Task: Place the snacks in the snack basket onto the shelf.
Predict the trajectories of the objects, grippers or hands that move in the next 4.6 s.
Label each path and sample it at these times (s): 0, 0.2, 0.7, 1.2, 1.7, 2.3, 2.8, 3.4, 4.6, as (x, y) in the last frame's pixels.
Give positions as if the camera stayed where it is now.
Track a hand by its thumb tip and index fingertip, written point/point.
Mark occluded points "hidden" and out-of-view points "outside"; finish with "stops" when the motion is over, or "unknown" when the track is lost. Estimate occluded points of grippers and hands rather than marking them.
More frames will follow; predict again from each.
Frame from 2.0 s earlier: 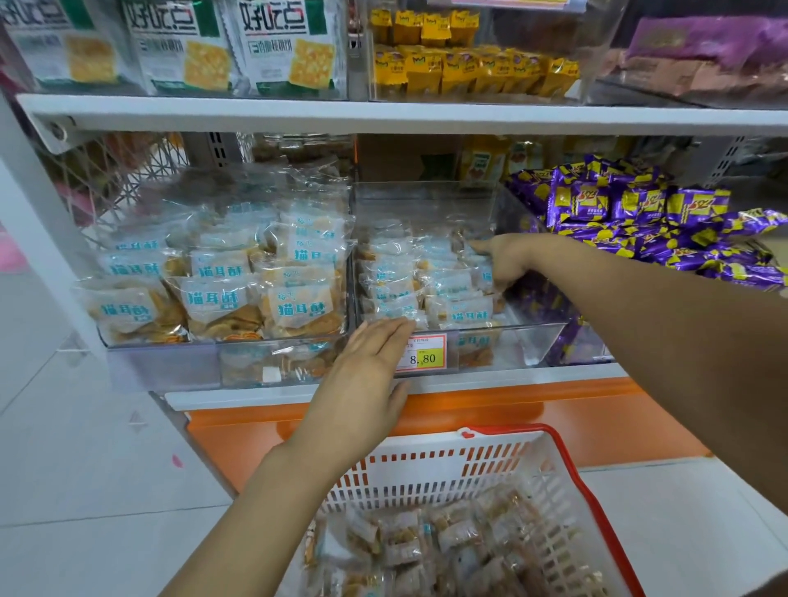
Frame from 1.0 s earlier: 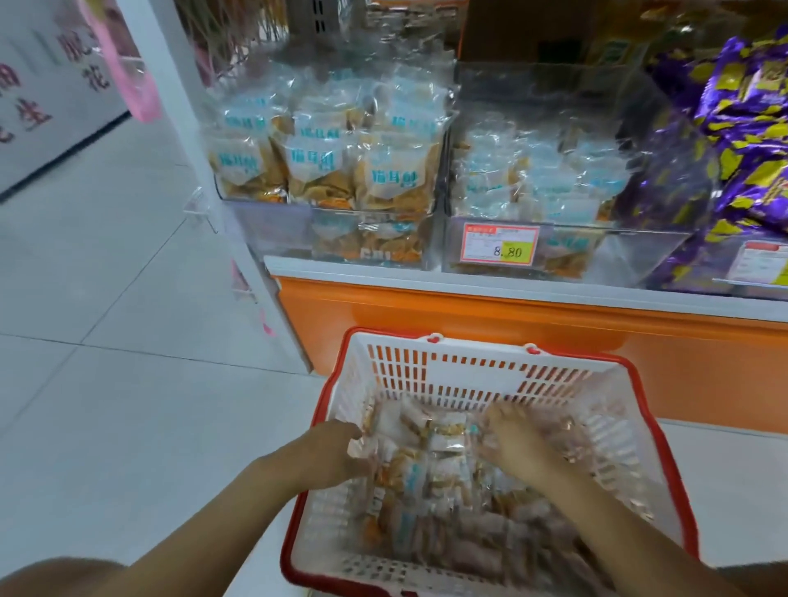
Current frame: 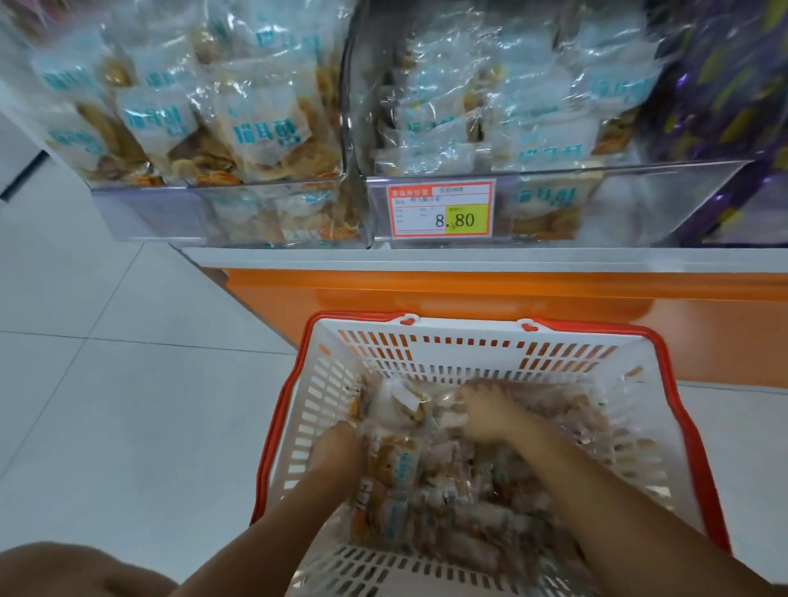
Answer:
clear cat-ear crisp packet with teal lettering: (446, 414) (456, 402) (446, 366) (489, 351) (485, 347) (454, 335) (455, 291) (439, 296) (668, 118)
clear cat-ear crisp packet with teal lettering: hidden (367, 433) (352, 400) (385, 358) (411, 390) hidden hidden hidden hidden
left hand: (349, 440)/(347, 431) (363, 436)/(350, 439) (330, 368)/(329, 373) (359, 309)/(359, 335) (380, 297)/(430, 347) (432, 405)/(445, 340) (410, 343)/(409, 318) (432, 372)/(417, 256) (406, 254)/(422, 166)
right hand: (457, 427)/(448, 392) (473, 414)/(460, 402) (467, 424)/(429, 367) (488, 359)/(481, 382) (493, 353)/(466, 356) (449, 341)/(438, 323) (448, 310)/(512, 311) (414, 402)/(378, 233) (631, 87)/(665, 54)

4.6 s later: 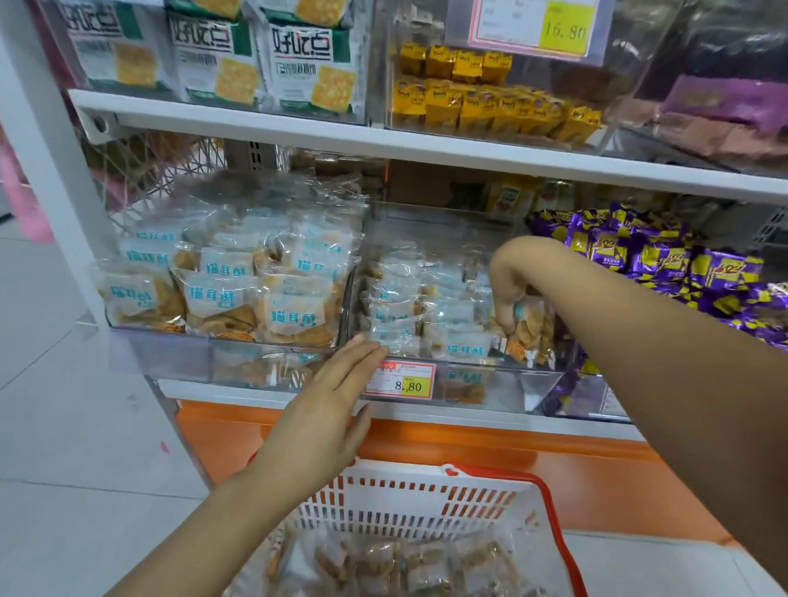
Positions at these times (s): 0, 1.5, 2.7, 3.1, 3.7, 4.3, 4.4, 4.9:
clear cat-ear crisp packet with teal lettering: (527, 330) (503, 331) (499, 327) (497, 320) (507, 334) stops
left hand: (370, 407)/(389, 350) (363, 409)/(387, 347) (375, 406)/(388, 337) (377, 404)/(388, 337) outside outside outside outside
right hand: (503, 322)/(519, 306) (539, 317)/(526, 304) (500, 342)/(485, 322) (506, 334)/(518, 323) outside/(374, 596) outside outside outside

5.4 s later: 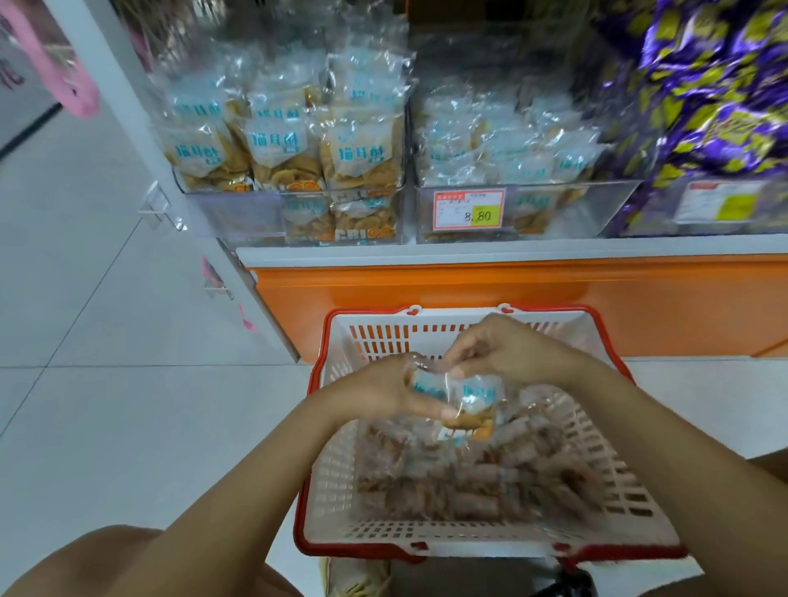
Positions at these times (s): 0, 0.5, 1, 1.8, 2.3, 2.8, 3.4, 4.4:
pair of clear cat-ear crisp packets: (458, 404) (594, 350) (644, 282) (692, 56) (634, 108) (598, 139) (597, 157) (585, 199)
left hand: (457, 415)/(448, 378) (521, 361)/(532, 349) (598, 324)/(592, 293) (599, 172)/(572, 109) (541, 172)/(543, 157) (522, 166)/(514, 165) (558, 133)/(562, 124) (562, 156)/(571, 156)
right hand: (453, 377)/(438, 372) (525, 292)/(555, 285) (529, 239)/(554, 235) (654, 124)/(635, 45) unknown

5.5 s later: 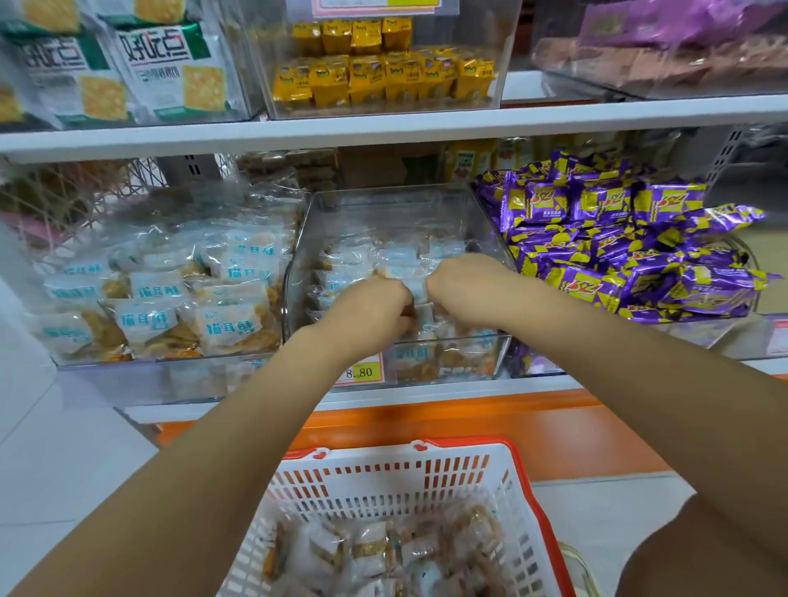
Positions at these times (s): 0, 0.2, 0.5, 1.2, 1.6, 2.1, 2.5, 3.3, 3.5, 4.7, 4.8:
clear cat-ear crisp packet with teal lettering: hidden hidden hidden hidden hidden outside outside (361, 532) (356, 505) (371, 204) (367, 197)
left hand: (411, 318)/(400, 317) (409, 320)/(396, 326) (400, 332)/(391, 353) (253, 587)/(256, 562) (281, 580)/(278, 578) (318, 589)/outside outside (366, 580)/(378, 556) (368, 543)/(378, 501) (321, 356)/(333, 323) (315, 355)/(333, 326)
right hand: (458, 289)/(457, 298) (481, 299)/(476, 306) (484, 304)/(481, 313) (459, 573)/(443, 532) outside/(355, 566) outside (398, 596)/outside outside/(384, 573) (382, 589)/(371, 556) (370, 212)/(379, 214) (361, 207)/(369, 206)

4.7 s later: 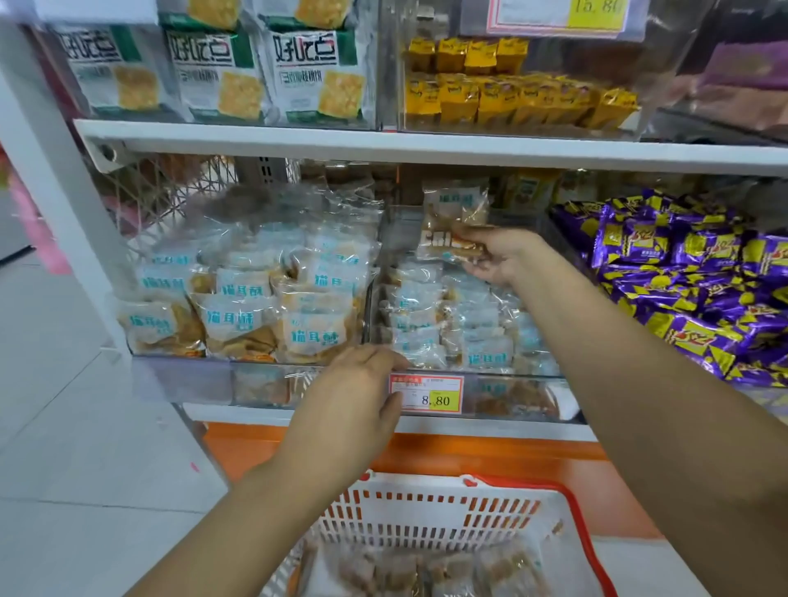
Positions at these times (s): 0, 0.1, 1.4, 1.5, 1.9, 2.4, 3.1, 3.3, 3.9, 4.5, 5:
clear cat-ear crisp packet with teal lettering: (452, 223) (444, 215) (414, 216) stops
clear cat-ear crisp packet with teal lettering: (347, 578) (347, 578) (347, 578) (347, 578) (347, 578) (344, 581) (305, 565) (311, 565) (329, 548) (352, 472) (518, 440)
clear cat-ear crisp packet with teal lettering: (301, 568) (301, 568) (301, 568) (301, 568) (301, 568) (301, 568) (296, 573) (305, 579) (319, 551) (335, 504) (414, 494)
left hand: (404, 377)/(418, 344) (397, 376)/(416, 347) (367, 431)/(337, 468) (338, 485)/(314, 519) outside/(229, 585) (243, 559)/(238, 569) (245, 549)/(229, 564) (239, 551)/(227, 565) (254, 535)/(225, 574) (309, 456)/(362, 481) (420, 493)/(418, 469)
right hand: (449, 231)/(459, 234) (438, 225)/(444, 224) (430, 287)/(452, 308) (408, 377)/(434, 394) (375, 593)/(373, 542) outside/(342, 567) outside/(301, 541) outside/(312, 550) (322, 571)/(336, 518) (370, 513)/(380, 468) (570, 425)/(565, 437)

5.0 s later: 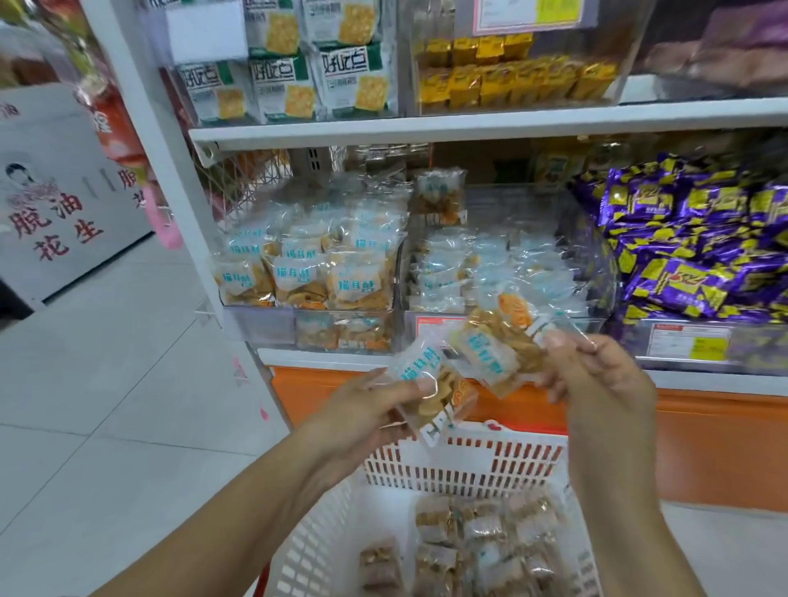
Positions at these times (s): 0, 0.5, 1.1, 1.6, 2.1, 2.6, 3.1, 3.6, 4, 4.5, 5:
clear cat-ear crisp packet with teal lettering: (505, 338) (568, 327) (517, 331) (473, 302) (477, 191) (448, 188) (441, 205) (440, 204) (440, 204) hidden hidden
clear cat-ear crisp packet with teal lettering: (431, 390) (491, 387) (471, 332) (469, 313) (474, 198) (447, 194) (440, 211) (438, 210) (438, 210) hidden hidden
left hand: (434, 386)/(437, 381) (470, 383)/(481, 385) (468, 336)/(460, 345) (473, 328)/(439, 237) (441, 316)/(447, 284) (427, 326)/(442, 295) (424, 326)/(441, 290) (408, 363)/(410, 361) (333, 486)/(333, 469) (334, 495)/(335, 482) (316, 501)/(331, 493)
right hand: (552, 334)/(548, 343) (611, 338)/(605, 353) (507, 384)/(519, 330) (472, 333)/(468, 288) (462, 186)/(477, 206) (442, 186)/(451, 190) (429, 208)/(439, 207) (438, 200)/(446, 202) (417, 477)/(421, 470) (458, 560)/(407, 559) (446, 564)/(400, 559)

